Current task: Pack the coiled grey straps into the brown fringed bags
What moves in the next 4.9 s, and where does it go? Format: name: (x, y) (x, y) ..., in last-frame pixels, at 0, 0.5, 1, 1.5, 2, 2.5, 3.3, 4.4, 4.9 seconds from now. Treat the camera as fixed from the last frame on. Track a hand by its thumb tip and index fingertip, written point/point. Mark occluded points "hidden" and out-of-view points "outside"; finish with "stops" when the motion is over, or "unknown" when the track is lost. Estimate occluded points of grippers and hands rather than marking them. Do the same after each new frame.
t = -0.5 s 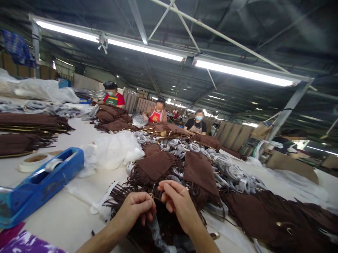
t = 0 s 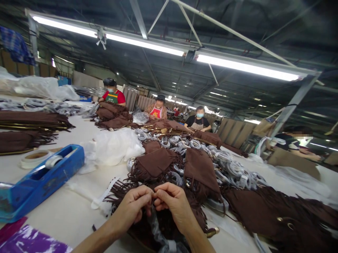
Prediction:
brown fringed bag: (161, 221) (160, 214) (161, 214) (163, 208) (165, 209) (158, 209) (154, 209) (155, 214) (165, 213)
coiled grey strap: (168, 245) (170, 247) (172, 251) outside outside (151, 229) hidden hidden hidden
left hand: (154, 194)/(152, 204) (153, 198)/(148, 211) (153, 201)/(149, 213) (153, 204)/(151, 215) (152, 196)/(149, 209) (141, 202)/(147, 211) outside unknown
right hand: (156, 190)/(154, 192) (156, 197)/(155, 201) (154, 198)/(154, 204) (155, 204)/(152, 211) outside (155, 240)/(157, 235) outside (156, 245)/(158, 212) (184, 215)/(182, 212)

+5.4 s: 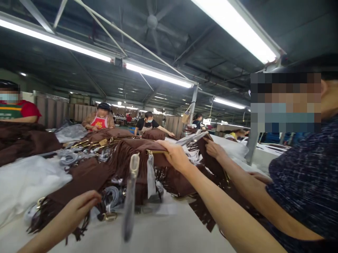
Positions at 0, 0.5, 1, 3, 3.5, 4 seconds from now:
brown fringed bag: (138, 158) (188, 177) stops
brown fringed bag: (141, 173) (142, 172) (112, 208) (98, 242) outside (79, 252)
right hand: (164, 149)/(155, 143) (191, 184)/(183, 183) (152, 185)/(147, 168) (145, 242)/(137, 250) outside unknown

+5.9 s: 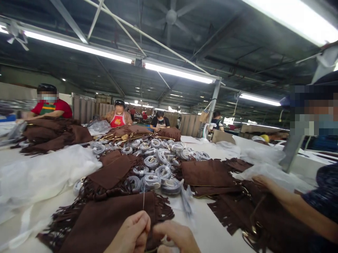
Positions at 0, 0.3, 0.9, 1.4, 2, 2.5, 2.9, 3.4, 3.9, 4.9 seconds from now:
coiled grey strap: (151, 181) (151, 181) (157, 166) (146, 206) (113, 242) (117, 216) (109, 218) (111, 214) (128, 207) (130, 211)
left hand: (150, 213)/(147, 231) (171, 211)/(170, 217) (157, 158)/(158, 157) (140, 195)/(145, 187) (120, 189)/(130, 196) (124, 178)/(137, 183) (118, 184)/(132, 183) (123, 188)/(128, 185) (133, 194)/(137, 202) (135, 197)/(132, 208)

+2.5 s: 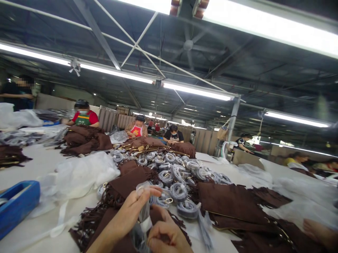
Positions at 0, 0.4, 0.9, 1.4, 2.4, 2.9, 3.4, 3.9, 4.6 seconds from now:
coiled grey strap: (144, 223) (135, 225) (136, 222) (149, 218) (151, 223) (152, 234) (154, 228) (157, 223) (147, 219)
left hand: (151, 188)/(160, 196) (144, 193)/(155, 195) (146, 198)/(150, 196) (154, 206)/(157, 216) (154, 210)/(151, 222) (160, 209)/(165, 205) (158, 212)/(160, 227) (158, 214)/(163, 208) (151, 202)/(152, 215)
right hand: (149, 245)/(147, 247) (139, 240)/(137, 244) (133, 238)/(129, 239) (142, 228)/(141, 231) (165, 196)/(162, 201) (160, 206)/(161, 210) (158, 195)/(162, 198) (161, 192)/(162, 197) (161, 187)/(161, 193)

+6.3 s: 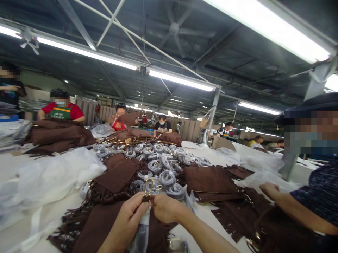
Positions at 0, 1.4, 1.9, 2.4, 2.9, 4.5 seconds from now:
brown fringed bag: (108, 226) (108, 226) (108, 226) (108, 226) (108, 226) (125, 225)
coiled grey strap: (142, 231) (134, 231) (140, 232) (155, 238) (159, 238) (184, 243)
left hand: (148, 201)/(153, 205) (137, 196)/(139, 206) (143, 202)/(147, 207) (152, 204)/(154, 216) (153, 213)/(156, 219) (134, 250)/outside
right hand: (153, 209)/(152, 218) (153, 201)/(156, 211) (151, 198)/(151, 199) (160, 206)/(162, 210) (165, 206)/(168, 212) (154, 229)/(152, 243)

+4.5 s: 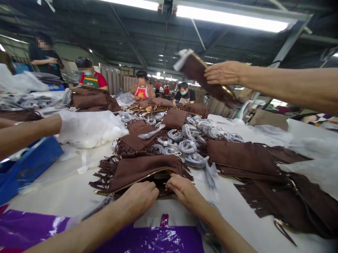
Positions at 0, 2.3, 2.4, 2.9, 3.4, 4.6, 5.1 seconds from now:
left hand: (151, 194)/(155, 198) (171, 174)/(173, 175) (172, 175)/(173, 177) (185, 173)/(184, 173) (183, 170)/(180, 174) (184, 167)/(182, 168) (182, 168)/(180, 173)
right hand: (169, 184)/(167, 194) (178, 175)/(176, 178) (183, 176)/(177, 175) (187, 156)/(185, 156) (192, 155)/(188, 156) (187, 164)/(184, 167) (185, 165)/(182, 169)

